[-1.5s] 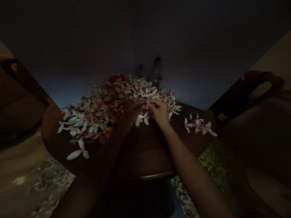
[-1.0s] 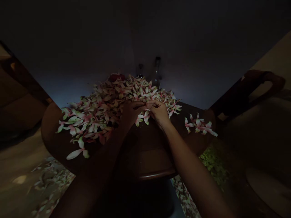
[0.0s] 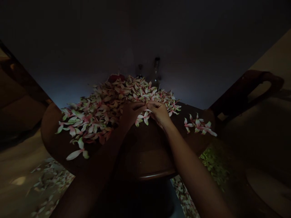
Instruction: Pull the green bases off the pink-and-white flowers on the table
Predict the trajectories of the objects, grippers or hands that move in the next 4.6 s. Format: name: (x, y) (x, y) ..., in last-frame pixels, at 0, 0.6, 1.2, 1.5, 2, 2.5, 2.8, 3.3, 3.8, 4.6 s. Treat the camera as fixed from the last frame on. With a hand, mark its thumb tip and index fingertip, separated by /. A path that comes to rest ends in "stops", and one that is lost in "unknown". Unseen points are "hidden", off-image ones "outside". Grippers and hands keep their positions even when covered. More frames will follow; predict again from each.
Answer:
pink-and-white flower: hidden hidden hidden hidden hidden hidden hidden hidden (147, 104) (153, 99)
left hand: (146, 107)/(146, 105) (145, 107)/(145, 104) (145, 107)/(145, 105) (146, 107)/(146, 105) (145, 107)/(145, 105) (144, 107)/(145, 105) (144, 107)/(145, 105) (143, 106)/(144, 105) (143, 107)/(144, 106) (134, 103)/(137, 106)
right hand: (147, 104)/(146, 104) (147, 103)/(146, 103) (146, 104)/(146, 104) (146, 104)/(147, 105) (146, 105)/(147, 105) (146, 104)/(147, 104) (145, 105)/(146, 103) (146, 104)/(147, 102) (146, 107)/(145, 107) (154, 100)/(154, 105)

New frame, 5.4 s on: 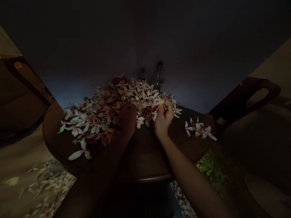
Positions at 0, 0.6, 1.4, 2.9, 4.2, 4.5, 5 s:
pink-and-white flower: (160, 103) (148, 107) (153, 104) (165, 97) (182, 101) (193, 120) (190, 122)
left hand: (133, 105)/(137, 108) (142, 106)/(143, 104) (145, 109)/(144, 106) (140, 108)/(141, 107) (141, 106)/(139, 108) (143, 109)/(139, 113) (140, 108)/(141, 107)
right hand: (162, 103)/(161, 107) (145, 107)/(146, 107) (152, 106)/(152, 107) (167, 100)/(166, 96) (185, 102)/(183, 102) (193, 114)/(191, 113) (141, 105)/(141, 104)

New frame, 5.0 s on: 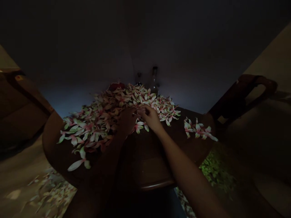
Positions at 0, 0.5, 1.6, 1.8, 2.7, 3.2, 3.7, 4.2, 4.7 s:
pink-and-white flower: hidden (143, 113) (152, 106) (156, 104) (138, 111) (146, 111) (175, 109) hidden hidden
left hand: (138, 113)/(139, 112) (142, 114)/(144, 116) (131, 111)/(133, 115) (131, 111)/(134, 114) (135, 108)/(134, 111) (135, 109)/(132, 114) unknown
right hand: (138, 110)/(138, 109) (143, 113)/(145, 112) (154, 106)/(152, 108) (158, 106)/(155, 109) (141, 115)/(138, 110) (147, 111)/(144, 112) (179, 108)/(178, 108) (182, 115)/(183, 112) (140, 112)/(142, 113)

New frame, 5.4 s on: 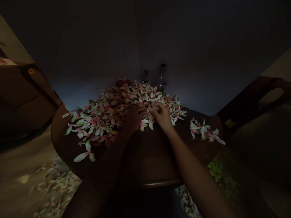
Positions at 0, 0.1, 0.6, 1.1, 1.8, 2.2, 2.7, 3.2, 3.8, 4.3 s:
pink-and-white flower: (149, 110) (149, 109) (155, 105) (189, 103) (206, 126) (206, 126) (206, 126) (206, 126) (206, 126) hidden
pink-and-white flower: hidden hidden hidden hidden hidden (150, 109) (151, 110) (151, 110) (160, 103) (210, 116)
left hand: (146, 111)/(149, 111) (146, 111)/(148, 111) (135, 105)/(137, 108) unknown
right hand: (149, 109)/(151, 109) (149, 109)/(150, 109) (157, 105)/(155, 108) (195, 105)/(192, 107) (156, 108)/(156, 110) (150, 109)/(151, 112) (151, 110)/(153, 112) (151, 110)/(150, 111) (165, 104)/(163, 107) (209, 115)/(209, 115)

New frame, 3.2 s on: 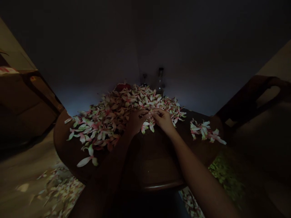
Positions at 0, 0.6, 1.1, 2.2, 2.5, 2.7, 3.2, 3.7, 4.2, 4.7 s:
pink-and-white flower: (151, 113) (160, 106) (209, 117) hidden hidden hidden hidden hidden hidden hidden
pink-and-white flower: hidden hidden hidden (150, 112) (150, 113) (150, 113) (174, 107) (206, 126) hidden hidden
left hand: (150, 115)/(150, 113) (131, 109)/(133, 113) unknown
right hand: (152, 112)/(150, 113) (164, 106)/(163, 109) (208, 116)/(207, 116) (150, 112)/(151, 115) (150, 112)/(150, 114) (150, 112)/(150, 113) (178, 107)/(175, 108) (206, 122)/(209, 123) (147, 109)/(147, 111) (149, 113)/(150, 115)

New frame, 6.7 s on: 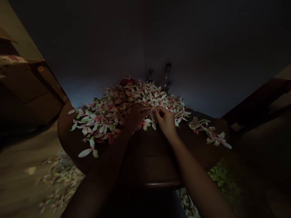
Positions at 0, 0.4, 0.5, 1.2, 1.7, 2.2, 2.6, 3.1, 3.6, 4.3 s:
pink-and-white flower: (152, 110) (153, 110) (155, 109) (219, 122) hidden hidden hidden hidden hidden hidden
pink-and-white flower: hidden hidden hidden hidden hidden (153, 111) (154, 110) (153, 110) (153, 111) (191, 105)
left hand: (151, 111)/(153, 109) (149, 108)/(151, 110) (144, 106)/(145, 109) (140, 101)/(141, 107) (149, 107)/(150, 105) (152, 113)/(154, 111) (153, 112)/(154, 111) (152, 112)/(154, 111) (151, 111)/(153, 111) (133, 102)/(135, 104)
right hand: (154, 110)/(152, 111) (155, 113)/(154, 113) (157, 111)/(156, 112) (219, 121)/(220, 122) (154, 107)/(155, 109) (154, 110)/(156, 113) (154, 110)/(154, 111) (153, 109)/(154, 112) (154, 110)/(153, 112) (195, 107)/(192, 109)

